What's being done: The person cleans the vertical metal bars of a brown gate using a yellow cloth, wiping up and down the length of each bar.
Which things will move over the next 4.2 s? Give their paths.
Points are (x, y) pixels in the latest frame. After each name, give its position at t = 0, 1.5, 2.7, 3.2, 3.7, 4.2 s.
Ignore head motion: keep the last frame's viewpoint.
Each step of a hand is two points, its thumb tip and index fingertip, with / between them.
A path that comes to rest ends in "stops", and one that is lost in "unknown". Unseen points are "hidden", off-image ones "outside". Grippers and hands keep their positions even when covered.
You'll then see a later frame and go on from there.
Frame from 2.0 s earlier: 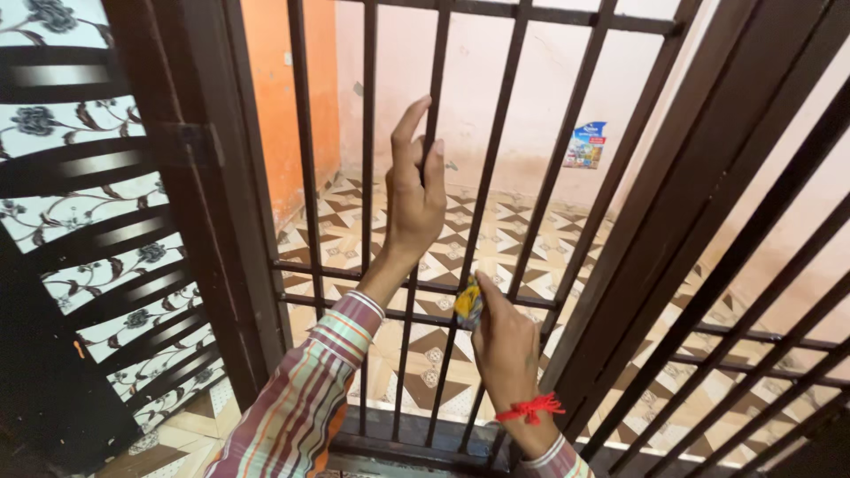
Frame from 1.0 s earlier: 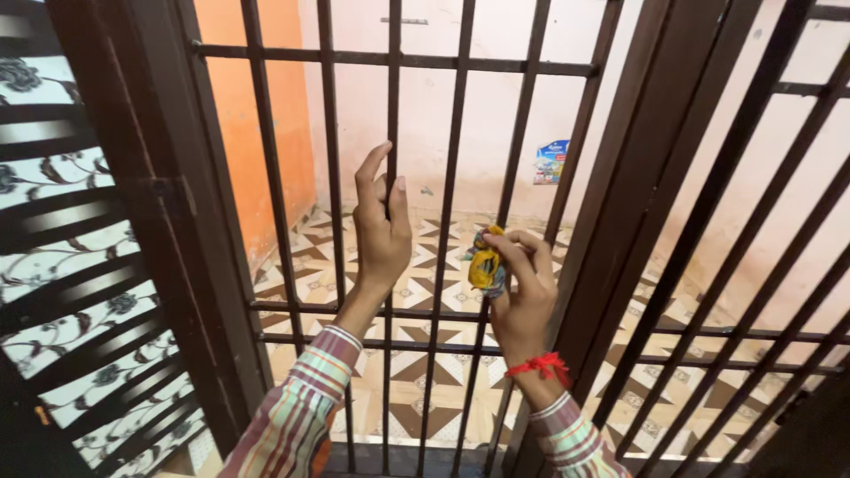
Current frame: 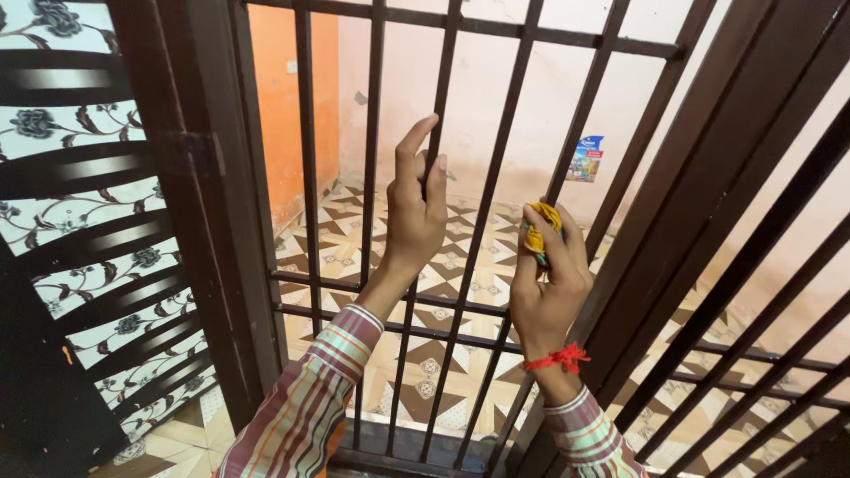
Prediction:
yellow patterned cloth: (539, 232) (530, 272) (530, 314) (518, 314) (532, 321) (508, 344)
left hand: (441, 161)/(427, 116) (429, 156)/(414, 114) (429, 155)/(414, 113) (429, 154)/(415, 116) (431, 155)/(418, 112) (428, 162)/(454, 139)
right hand: (531, 246)/(531, 209) (532, 288)/(544, 255) (532, 344)/(530, 305) (529, 349)/(524, 301) (536, 357)/(529, 315) (518, 356)/(514, 320)

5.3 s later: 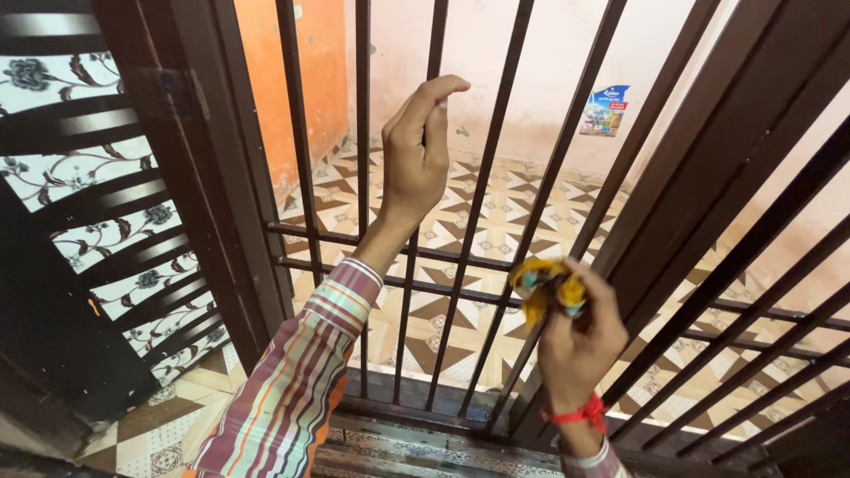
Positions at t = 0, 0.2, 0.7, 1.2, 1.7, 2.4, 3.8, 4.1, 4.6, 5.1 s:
yellow patterned cloth: (546, 288) (536, 220) (511, 171) (448, 107) (460, 1) outside outside outside outside outside
left hand: (438, 102)/(461, 82) (436, 102)/(459, 82) (436, 99)/(458, 83) (435, 110)/(448, 95) (453, 9)/(448, 18) outside outside outside outside outside
right hand: (567, 294)/(567, 259) (546, 237)/(532, 198) (528, 184)/(540, 149) (572, 67)/(605, 23) (595, 9)/(579, 58) (583, 11)/(570, 50) (615, 12)/(577, 65) (617, 10)/(580, 64) (620, 4)/(583, 55) (611, 12)/(578, 67)

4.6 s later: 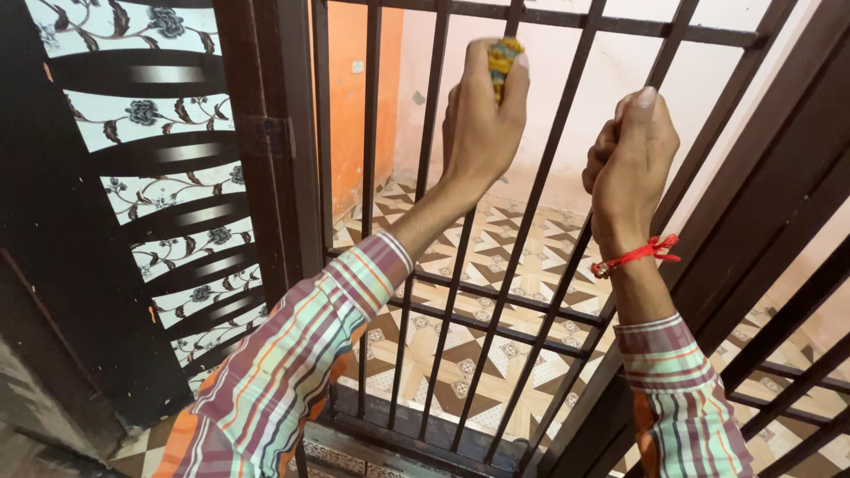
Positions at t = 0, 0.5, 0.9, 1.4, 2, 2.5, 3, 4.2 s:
yellow patterned cloth: (502, 64) (495, 71) (500, 77) (492, 92) (480, 128) (479, 112) (477, 122) (472, 156)
left hand: (522, 63)/(516, 64) (520, 57)/(514, 78) (504, 66)/(520, 63) (513, 77)/(508, 97) (494, 121)/(490, 119) (498, 101)/(494, 106) (498, 107)/(491, 119) (488, 145)/(480, 140)
right hand: (654, 90)/(620, 129) (646, 96)/(615, 139) (645, 93)/(615, 134) (642, 100)/(613, 140) (638, 100)/(608, 139) (625, 132)/(597, 171) (627, 127)/(598, 165) (624, 123)/(598, 163)

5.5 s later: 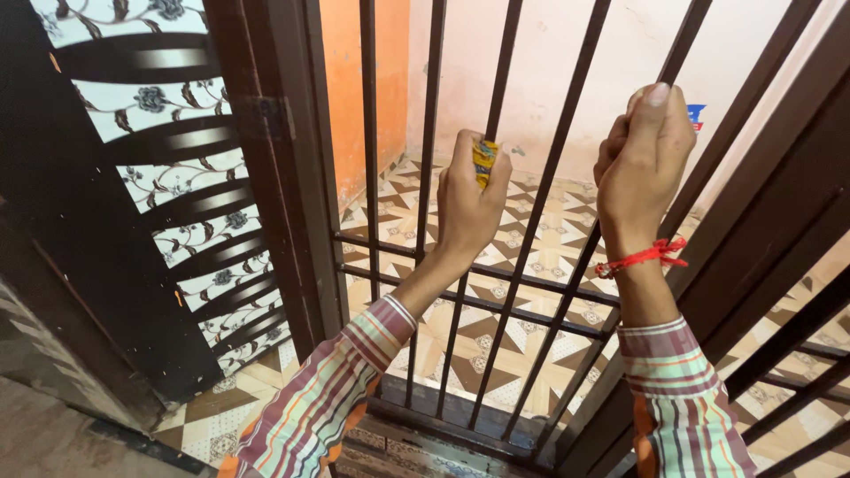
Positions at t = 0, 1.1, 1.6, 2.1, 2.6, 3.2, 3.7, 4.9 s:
yellow patterned cloth: (485, 159) (492, 132) (489, 149) (487, 161) (494, 123) (478, 168) (482, 165) (492, 139)
left hand: (504, 148)/(493, 152) (516, 125)/(506, 138) (513, 143)/(504, 153) (509, 146)/(498, 152) (516, 111)/(507, 122) (502, 160)/(493, 167) (507, 157)/(497, 163) (517, 135)/(502, 148)

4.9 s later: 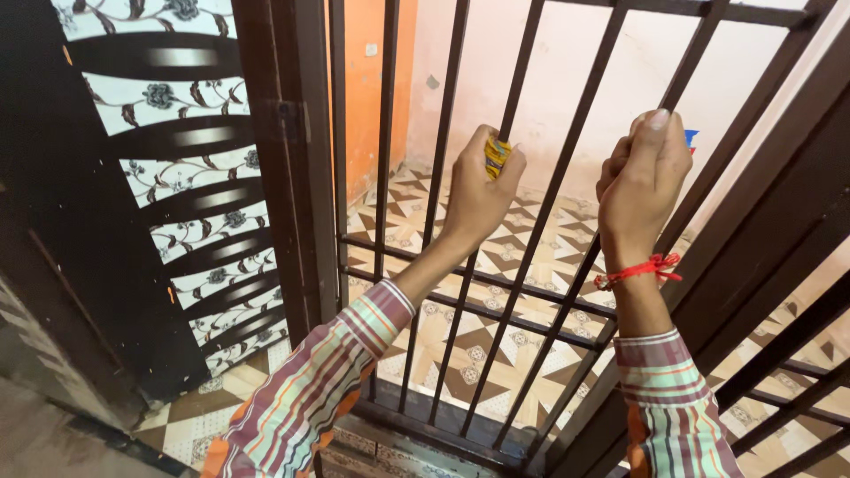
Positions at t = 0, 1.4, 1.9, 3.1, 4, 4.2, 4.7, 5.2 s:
yellow patterned cloth: (495, 155) (494, 163) (479, 208) (481, 250) (482, 257) (484, 232) (492, 158) (492, 143)
left hand: (519, 152)/(505, 164) (520, 161)/(509, 169) (510, 202)/(492, 210) (487, 250)/(472, 213) (475, 263)/(460, 201) (485, 213)/(475, 143) (514, 152)/(499, 138) (512, 137)/(495, 148)

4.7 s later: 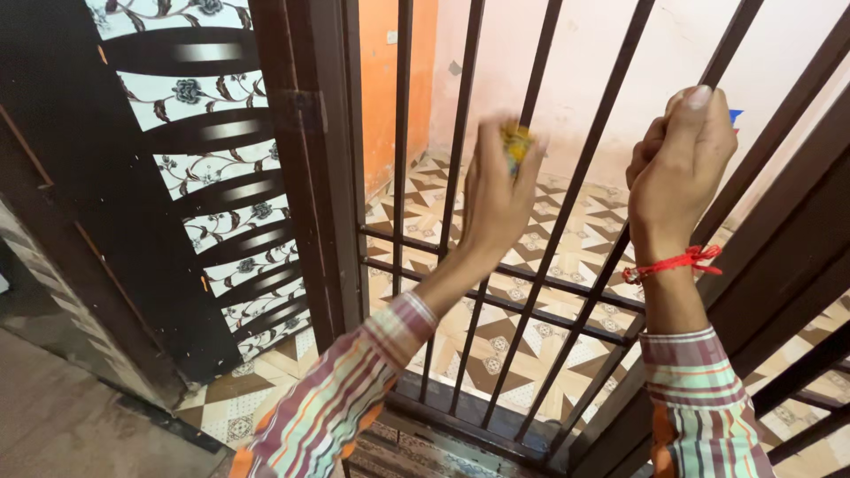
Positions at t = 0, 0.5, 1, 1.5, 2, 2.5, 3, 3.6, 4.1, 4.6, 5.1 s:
yellow patterned cloth: (515, 145) (515, 128) (523, 119) (524, 113) (531, 103) (537, 76) (555, 6) (546, 63) (518, 141) (528, 118) (531, 121)
left hand: (540, 138)/(523, 123) (537, 122)/(519, 134) (536, 121)/(531, 103) (539, 116)/(545, 123) (537, 94)/(553, 117) (559, 84)/(551, 106) (571, 11)/(569, 22) (566, 72)/(552, 92) (537, 149)/(533, 159) (545, 127)/(541, 138) (546, 130)/(535, 137)

